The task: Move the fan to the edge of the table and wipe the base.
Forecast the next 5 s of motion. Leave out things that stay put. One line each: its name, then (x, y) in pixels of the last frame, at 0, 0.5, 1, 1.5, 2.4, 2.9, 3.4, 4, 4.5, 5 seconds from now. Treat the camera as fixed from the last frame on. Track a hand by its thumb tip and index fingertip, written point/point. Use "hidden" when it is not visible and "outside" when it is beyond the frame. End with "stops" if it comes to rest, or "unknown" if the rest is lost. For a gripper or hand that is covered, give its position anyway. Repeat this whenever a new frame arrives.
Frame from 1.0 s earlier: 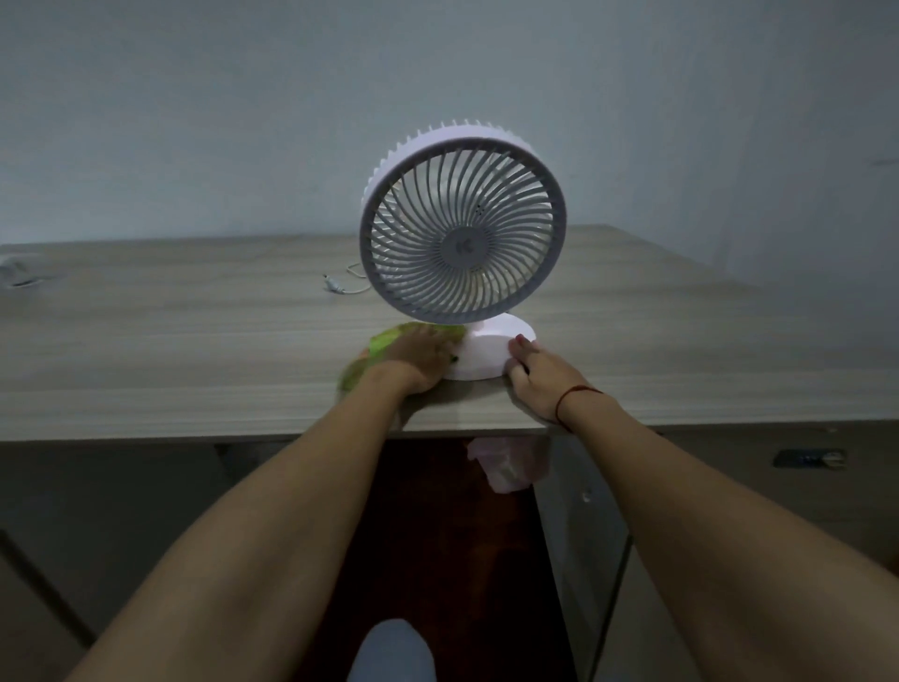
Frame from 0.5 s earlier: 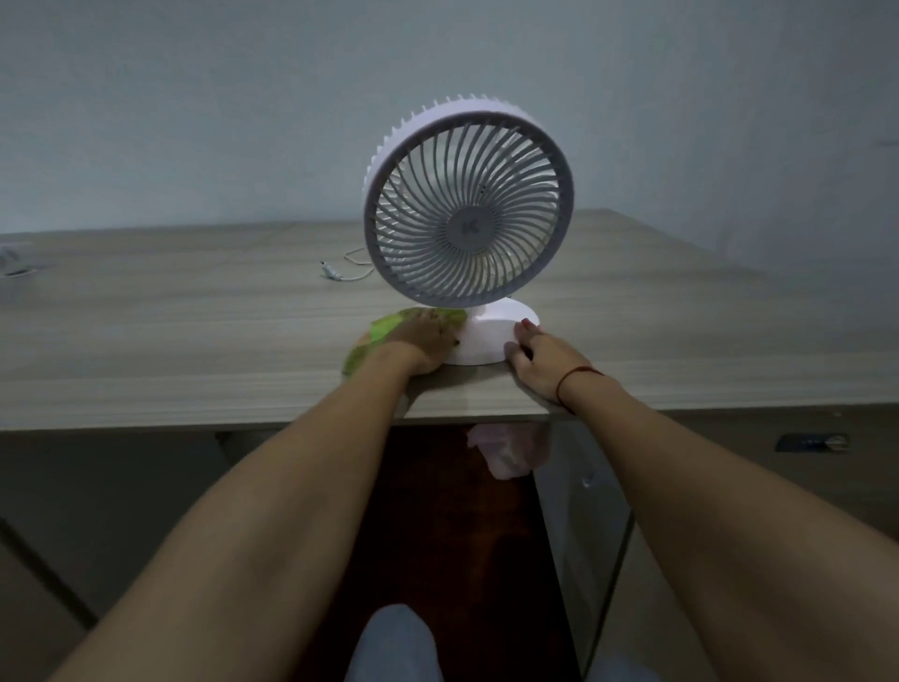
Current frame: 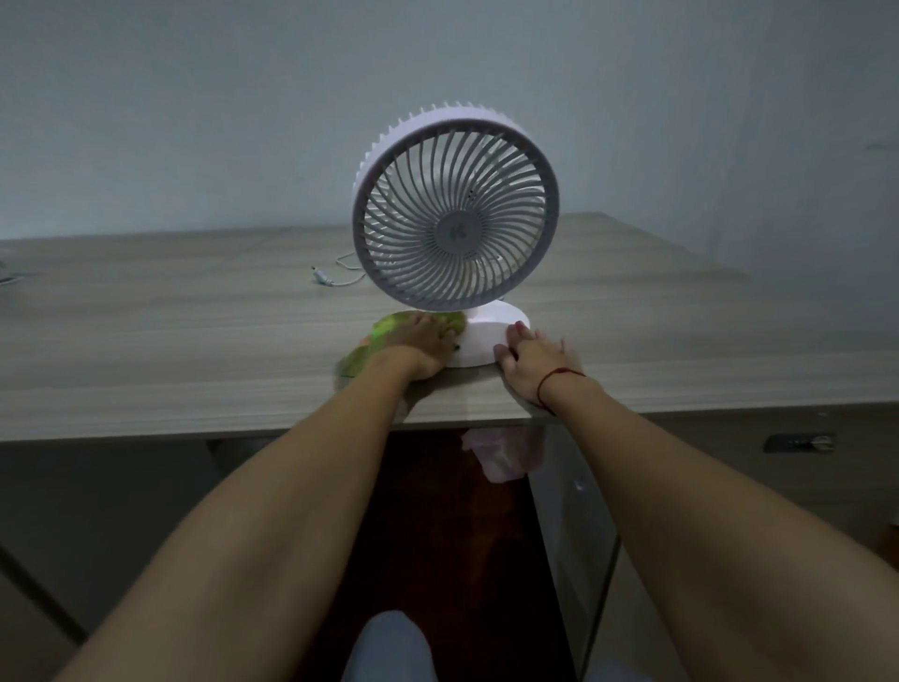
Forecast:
green cleaning cloth: (391, 335) (434, 330) (449, 334) (453, 333) (501, 343) (471, 342) (491, 330) (485, 363) (481, 355) (387, 344)
left hand: (449, 328)/(448, 318) (481, 333)/(480, 321) (508, 341)/(507, 338) (505, 328)/(496, 333) (413, 326)/(410, 316) (415, 320)/(415, 309) (422, 319)/(421, 306) (468, 336)/(422, 352) (456, 313)/(441, 318) (365, 303)/(346, 299)
right hand: (501, 345)/(510, 327) (501, 345)/(509, 325) (507, 348)/(513, 325) (504, 355)/(509, 327) (469, 324)/(473, 314) (432, 329)/(436, 325) (460, 316)/(461, 314) (512, 331)/(540, 344) (502, 332)/(507, 318) (422, 320)/(423, 301)

